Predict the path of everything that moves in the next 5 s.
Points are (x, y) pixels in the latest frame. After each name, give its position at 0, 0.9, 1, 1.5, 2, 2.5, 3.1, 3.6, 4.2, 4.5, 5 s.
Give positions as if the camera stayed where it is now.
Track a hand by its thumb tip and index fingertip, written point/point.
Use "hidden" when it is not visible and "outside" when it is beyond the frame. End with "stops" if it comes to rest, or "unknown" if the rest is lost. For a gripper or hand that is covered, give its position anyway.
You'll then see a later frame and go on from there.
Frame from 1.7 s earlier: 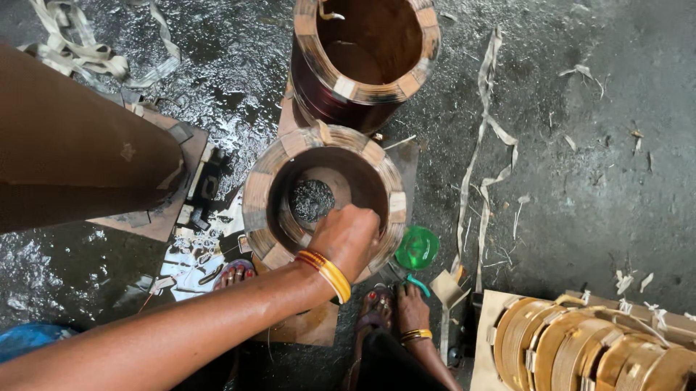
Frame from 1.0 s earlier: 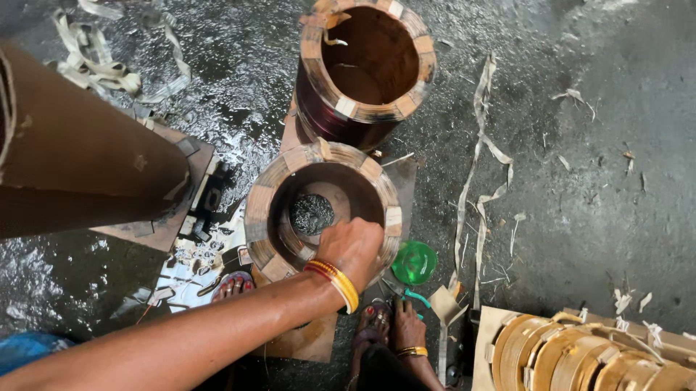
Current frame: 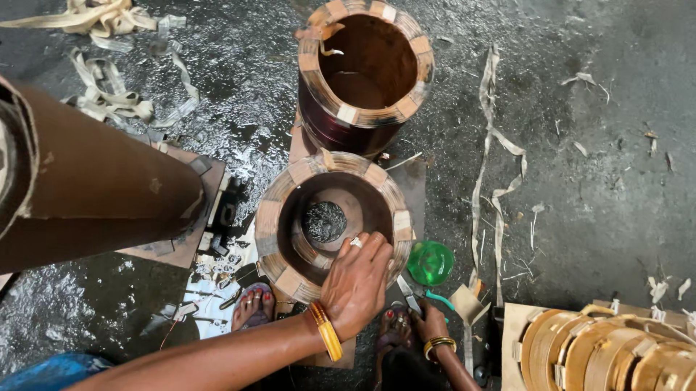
green-handled long-nose pliers: (420, 298) (437, 312) (450, 317) (432, 303) (421, 294) (422, 324) (437, 309) (412, 271) (424, 296) (414, 276) (433, 261)
left hand: (384, 268)/(388, 246) (392, 273)/(384, 253) (395, 277)/(381, 248) (389, 291)/(372, 254) (386, 289)/(372, 259) (391, 268)/(377, 250) (370, 299)/(362, 252) (354, 317)/(356, 268) (356, 312)/(357, 267) (358, 304)/(352, 269) (362, 299)/(345, 269)
right hand: (408, 305)/(416, 296) (435, 322)/(439, 315) (440, 327)/(434, 324) (443, 325)/(415, 316) (426, 308)/(416, 310) (404, 322)/(407, 330) (417, 314)/(411, 311) (390, 275)/(403, 275) (398, 293)/(395, 286) (402, 274)/(391, 266) (412, 248)/(405, 246)

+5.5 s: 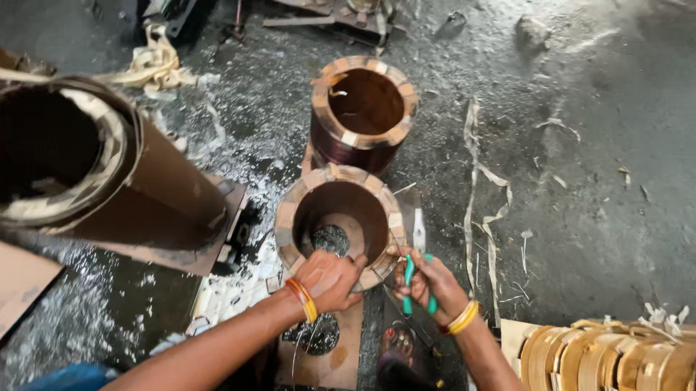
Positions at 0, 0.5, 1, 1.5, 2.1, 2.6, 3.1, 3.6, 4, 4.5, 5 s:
green-handled long-nose pliers: (419, 261) (425, 276) (419, 273) (411, 272) (443, 322) (473, 303) (443, 292) (491, 275) (500, 272) (453, 248) (376, 315)
left hand: (360, 298)/(359, 261) (358, 302)/(358, 266) (356, 298)/(353, 267) (356, 296)/(349, 264) (337, 300)/(324, 262) (360, 299)/(346, 270) (360, 298)/(343, 269) (362, 302)/(354, 266) (366, 299)/(360, 271) (361, 306)/(348, 293) (318, 292)/(328, 260)
right hand: (411, 263)/(397, 261) (415, 280)/(402, 272) (417, 291)/(404, 293) (399, 272)/(405, 288) (433, 324)/(420, 317) (456, 301)/(445, 289) (433, 286)/(426, 305) (480, 272)/(468, 273) (473, 276)/(473, 268) (440, 245)/(436, 228) (388, 319)/(375, 290)

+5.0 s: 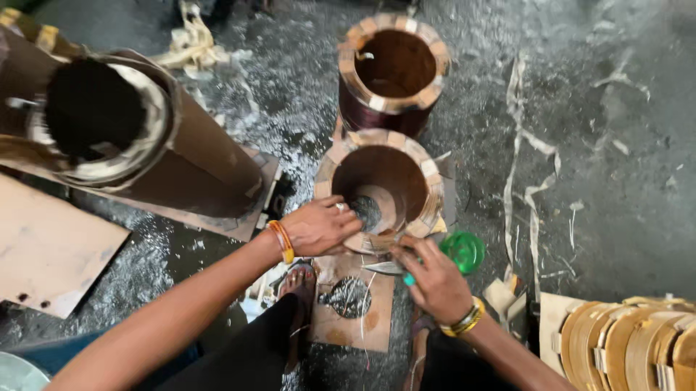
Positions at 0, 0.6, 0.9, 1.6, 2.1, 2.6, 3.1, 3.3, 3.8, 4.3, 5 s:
green-handled long-nose pliers: (402, 273) (396, 249) (404, 290) (476, 317) (420, 315) stops
thin dark scraping blade: hidden hidden hidden hidden hidden (466, 261) (369, 275) (379, 266) (389, 248) (346, 323) (387, 255)
left hand: (348, 253)/(356, 223) (369, 238)/(377, 221) (373, 248)/(374, 225) (351, 231)/(356, 212) (360, 280)/(376, 260) (353, 288)/(367, 269) (354, 290)/(364, 293) (357, 295)/(367, 300) (341, 323)/(354, 329) (343, 334)/(353, 339) (298, 292)/(304, 280)
right hand: (416, 279)/(403, 250) (412, 247)/(396, 229) (399, 298)/(397, 304) (454, 304)/(462, 301) (448, 283)/(451, 272) (454, 282)/(460, 268) (396, 279)/(391, 269) (401, 284)/(398, 274) (390, 284)/(389, 276) (380, 308)/(372, 298) (403, 271)/(406, 266)

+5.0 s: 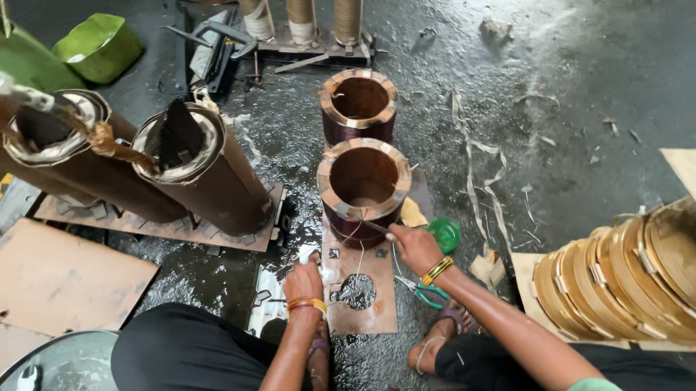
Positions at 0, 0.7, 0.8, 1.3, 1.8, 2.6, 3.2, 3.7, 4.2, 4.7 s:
thin dark scraping blade: (380, 228) (361, 269) (370, 235) (360, 284) (372, 229) (372, 227) (372, 241) (366, 258) (358, 257) (363, 286)
left hand: (315, 276)/(319, 266) (354, 305)/(359, 307) (354, 310)/(359, 311) (356, 312)/(360, 312) (359, 308)/(367, 310) (346, 309)/(356, 301) (351, 322)/(356, 306) (347, 312)/(354, 308) (344, 307)/(348, 306) (341, 300)/(346, 292)
right hand: (393, 237)/(395, 234) (384, 257)/(381, 252) (385, 261)/(382, 254) (383, 274)/(375, 267) (388, 260)/(386, 254) (387, 247)/(382, 238) (389, 255)/(383, 248) (380, 268)/(376, 266) (375, 272)/(369, 267) (384, 285)/(377, 279)

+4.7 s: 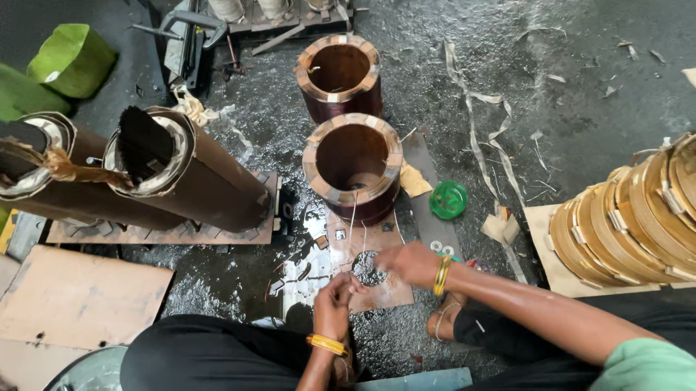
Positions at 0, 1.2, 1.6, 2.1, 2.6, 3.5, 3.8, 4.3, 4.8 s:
thin dark scraping blade: (370, 265) (363, 248) (359, 270) (359, 205) (358, 265) (370, 215) (372, 205) (377, 216) (368, 255)
left hand: (349, 282)/(353, 274) (352, 292)/(362, 284) (359, 291)/(363, 286) (364, 295)/(357, 288) (360, 297)/(352, 290) (361, 303)/(360, 297) (364, 303)/(365, 296) (331, 278)/(338, 265) (358, 302)/(364, 292)
right hand: (391, 261)/(383, 256) (388, 241)/(381, 235) (378, 256)/(378, 254) (381, 229)/(374, 222) (372, 259)/(372, 257) (396, 232)/(391, 226) (397, 231)/(394, 228) (393, 231)/(393, 235) (387, 240)/(376, 236)

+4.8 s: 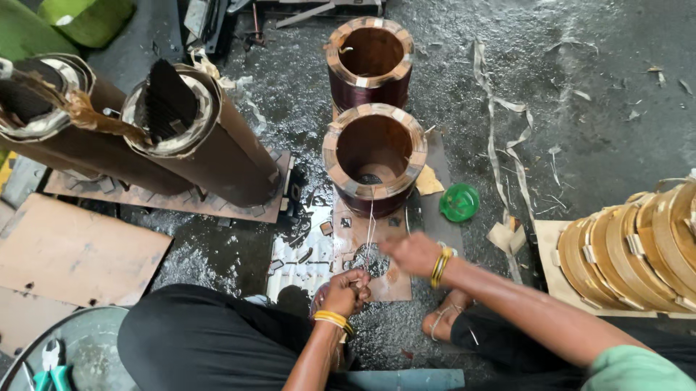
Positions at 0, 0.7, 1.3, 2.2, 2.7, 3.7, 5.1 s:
maroon copper-wound coil with taped lead: (370, 62) (370, 62) (370, 62) (371, 65) outside (400, 101) (389, 98)
thin dark scraping blade: (376, 248) (408, 261) (458, 202) hidden hidden hidden hidden
left hand: (359, 293)/(367, 284) (396, 286)/(397, 274) (395, 254)/(378, 253) (343, 69)/(334, 71) outside (420, 118)/(392, 91) (373, 61)/(348, 93)
right hand: (397, 235)/(387, 230) (430, 254)/(421, 246) (458, 207)/(454, 189) (396, 55)/(412, 34) outside (472, 62)/(487, 51) (449, 101)/(423, 110)

